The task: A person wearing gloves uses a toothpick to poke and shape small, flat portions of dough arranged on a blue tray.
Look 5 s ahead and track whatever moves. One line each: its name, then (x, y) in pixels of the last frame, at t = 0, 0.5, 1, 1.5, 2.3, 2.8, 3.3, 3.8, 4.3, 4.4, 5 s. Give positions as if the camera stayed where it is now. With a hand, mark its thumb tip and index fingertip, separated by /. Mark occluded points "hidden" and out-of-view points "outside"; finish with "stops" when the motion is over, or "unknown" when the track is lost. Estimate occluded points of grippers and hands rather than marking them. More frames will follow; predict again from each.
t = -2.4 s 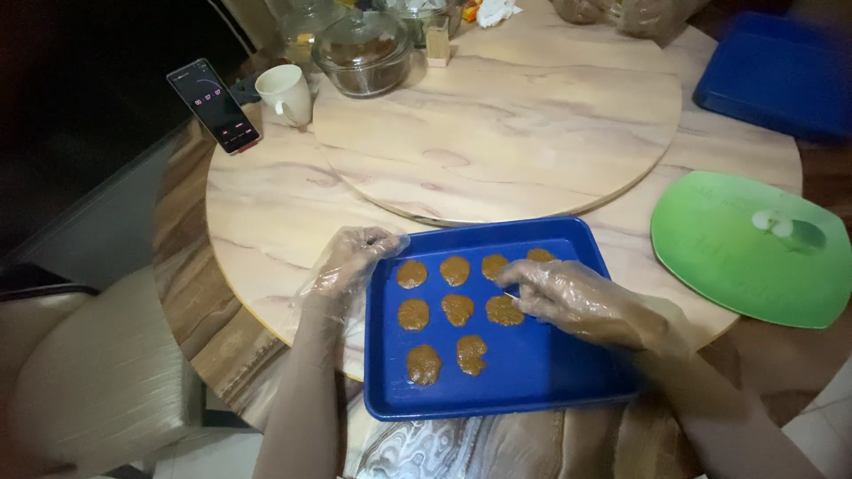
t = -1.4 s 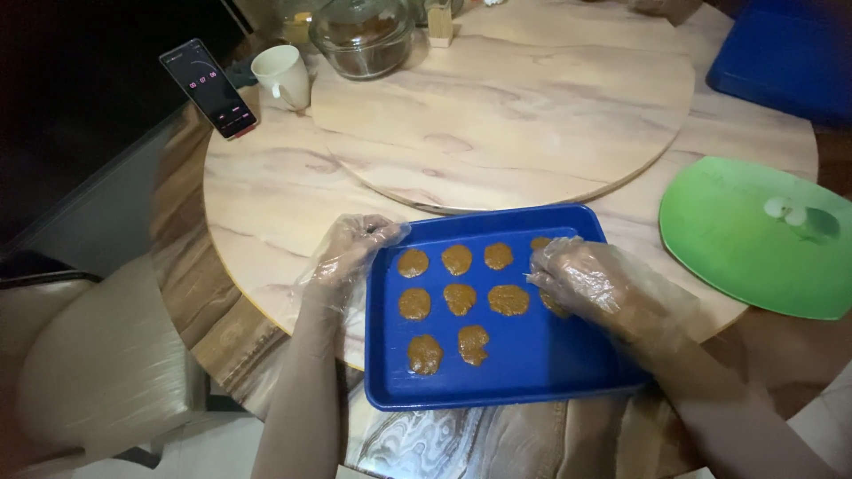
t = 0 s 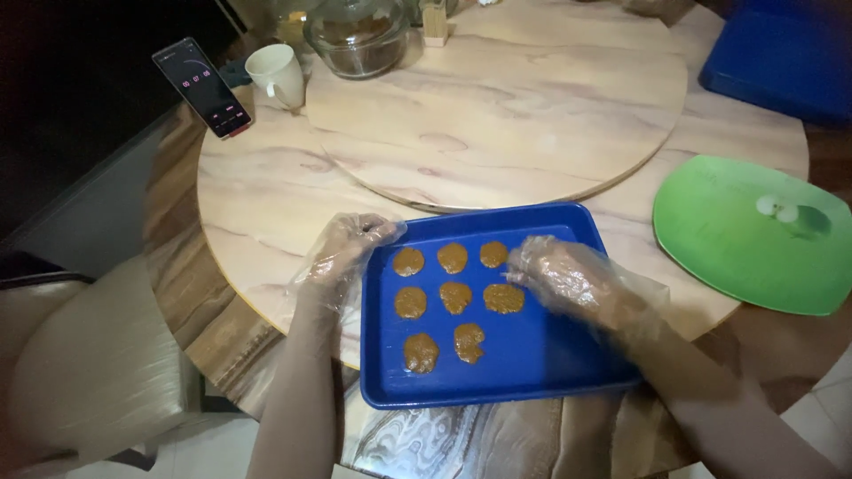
wooden toothpick: (507, 274) (500, 279) (501, 277) (493, 322) (498, 312) (509, 315) (513, 320) (516, 312) (516, 315) (518, 312) (516, 262)
right hand: (506, 284)/(514, 278) (500, 289)/(511, 285) (502, 279)/(517, 280) (501, 324)/(504, 324) (513, 320)/(517, 332) (514, 317)/(524, 322) (519, 318)/(529, 316) (522, 314)/(535, 317) (522, 312)/(539, 313) (525, 311)/(540, 316) (527, 267)/(540, 275)

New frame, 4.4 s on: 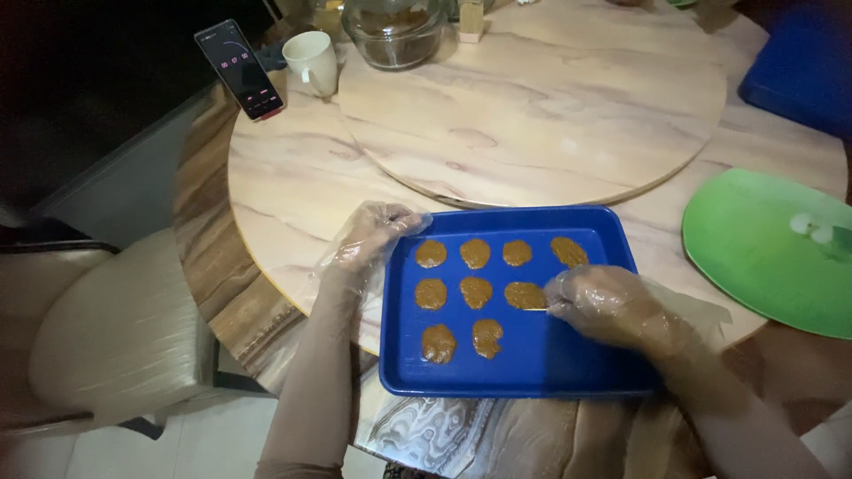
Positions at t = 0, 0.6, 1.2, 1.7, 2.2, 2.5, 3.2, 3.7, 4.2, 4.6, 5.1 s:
wooden toothpick: (537, 310) (538, 261) (538, 275) (532, 286) (537, 287) (542, 286) (541, 280) (543, 288) (549, 302) (545, 314) (521, 316)
left hand: (429, 222)/(431, 231) (431, 223)/(435, 231) (435, 221)/(439, 226) (443, 217)/(445, 225) (447, 218)/(443, 226) (445, 219)/(444, 226) (437, 219)/(435, 224) stops
right hand: (543, 310)/(559, 316) (550, 266)/(561, 275) (550, 283)/(560, 288) (548, 289)/(564, 304) (545, 291)/(566, 308) (546, 291)/(570, 305) (552, 284)/(564, 292) (556, 293)/(568, 297) (554, 300)/(568, 318) (553, 309)/(559, 321) (525, 316)/(531, 329)

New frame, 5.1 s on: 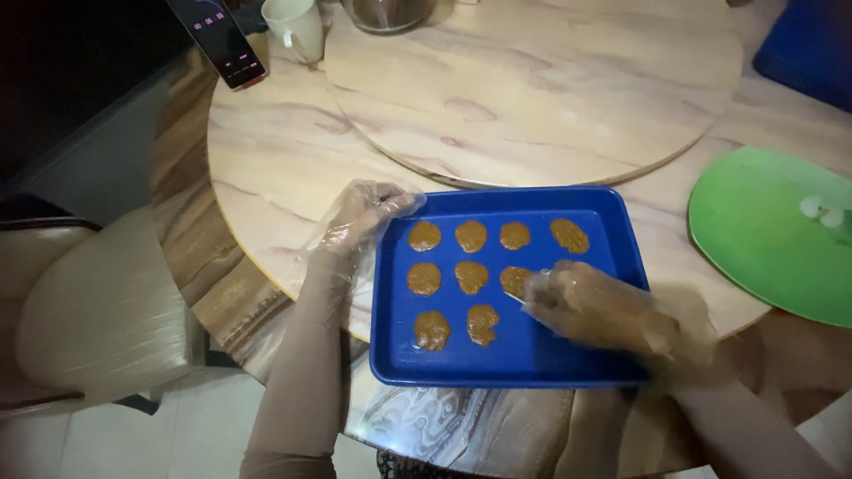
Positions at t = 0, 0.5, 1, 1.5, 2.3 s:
right hand: (520, 300)/(526, 312) (528, 285)/(537, 308) (523, 294)/(533, 305) (544, 298)/(540, 306) (548, 295)/(554, 308)

